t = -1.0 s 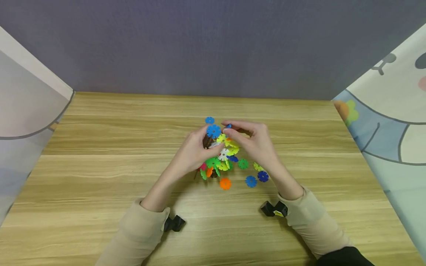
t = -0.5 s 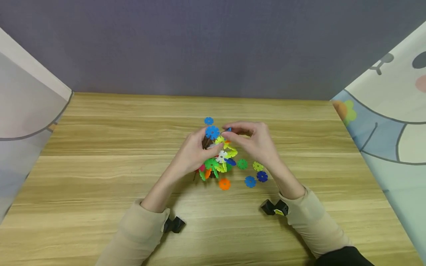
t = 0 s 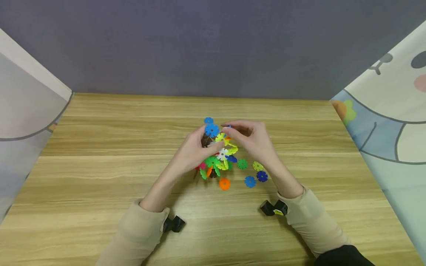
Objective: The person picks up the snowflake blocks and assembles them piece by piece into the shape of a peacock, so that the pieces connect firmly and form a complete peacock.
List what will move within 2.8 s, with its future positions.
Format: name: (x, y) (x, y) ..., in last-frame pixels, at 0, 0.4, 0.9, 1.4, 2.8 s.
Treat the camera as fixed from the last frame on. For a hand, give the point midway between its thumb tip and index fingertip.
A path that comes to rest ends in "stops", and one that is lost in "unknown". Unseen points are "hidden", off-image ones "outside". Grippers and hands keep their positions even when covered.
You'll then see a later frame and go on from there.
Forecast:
multicolored snowflake block assembly: (216, 153) (219, 151) (206, 135) (197, 128) (218, 145)
blue snowflake block: (228, 127) (228, 130) (212, 111) (199, 101) (229, 126)
green snowflake block: (242, 164) (242, 164) (242, 164) (242, 164) (242, 119)
left hand: (221, 141) (222, 140) (203, 125) (192, 115) (219, 137)
right hand: (223, 128) (226, 123) (238, 122) (241, 162) (239, 120)

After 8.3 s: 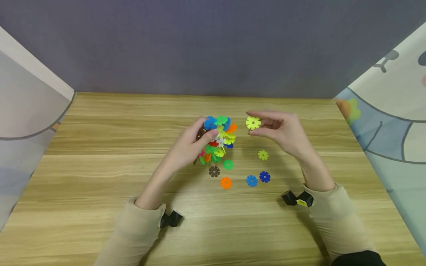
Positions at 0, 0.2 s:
yellow snowflake block: (253, 123) (241, 121)
right hand: (251, 124) (239, 123)

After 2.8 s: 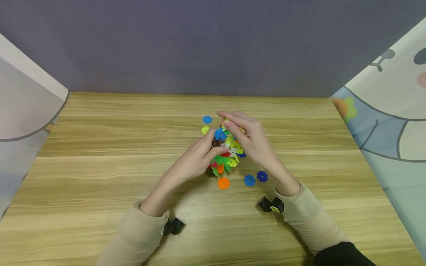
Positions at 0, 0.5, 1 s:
multicolored snowflake block assembly: (226, 152) (223, 148) (216, 137)
green snowflake block: (226, 129) (224, 124) (210, 112)
yellow snowflake block: (225, 123) (219, 118) (202, 109)
left hand: (224, 147) (223, 137) (209, 124)
right hand: (219, 118) (224, 110) (226, 122)

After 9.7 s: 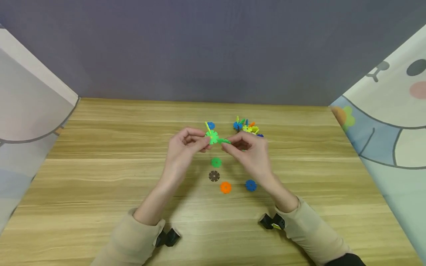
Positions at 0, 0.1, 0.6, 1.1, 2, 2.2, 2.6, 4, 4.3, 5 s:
green snowflake block: (212, 137) (212, 138) (212, 140) (213, 140) (225, 140) (225, 141) (224, 140) (226, 139) stops
yellow snowflake block: (208, 127) (208, 127) (208, 131) (210, 130) (229, 132) (229, 132) (228, 132) (230, 130) (231, 129) (233, 129)
green snowflake block: (224, 141) (223, 141) (222, 145) (221, 144) (229, 150) stops
brown snowflake block: (214, 176) (214, 176) (214, 176) (214, 176) (217, 176) (216, 178) (213, 178) (212, 171) (212, 151) (218, 140)
left hand: (206, 138) (207, 139) (209, 143) (209, 141) (216, 178) (215, 181) (211, 184) (213, 176) (211, 151) (216, 144)
right hand: (223, 146) (222, 145) (221, 148) (220, 145) (227, 143) (227, 143) (227, 143) (229, 141) stops

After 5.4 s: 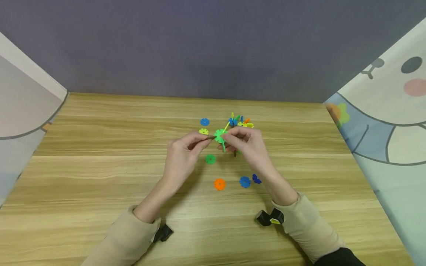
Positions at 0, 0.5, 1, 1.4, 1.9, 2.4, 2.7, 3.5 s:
green snowflake block: (220, 136) (220, 135) (208, 140) (176, 121) (177, 123) (181, 125) (186, 129) (196, 139)
yellow snowflake block: (227, 126) (227, 127) (209, 131) (174, 111) (176, 114) (179, 116) (185, 119) (197, 129)
green snowflake block: (224, 146) (224, 147) (208, 150) (178, 130) (179, 132) (181, 134) (185, 138) (195, 148)
brown snowflake block: (210, 138) (211, 137) (190, 129) (173, 123) (175, 125) (178, 128) (182, 131) hidden
left hand: (210, 140) (211, 139) (205, 132) (170, 113) (173, 114) (176, 116) (182, 120) (194, 129)
right hand: (221, 138) (223, 140) (214, 143) (206, 127) (199, 130) (199, 132) (202, 124) (207, 132)

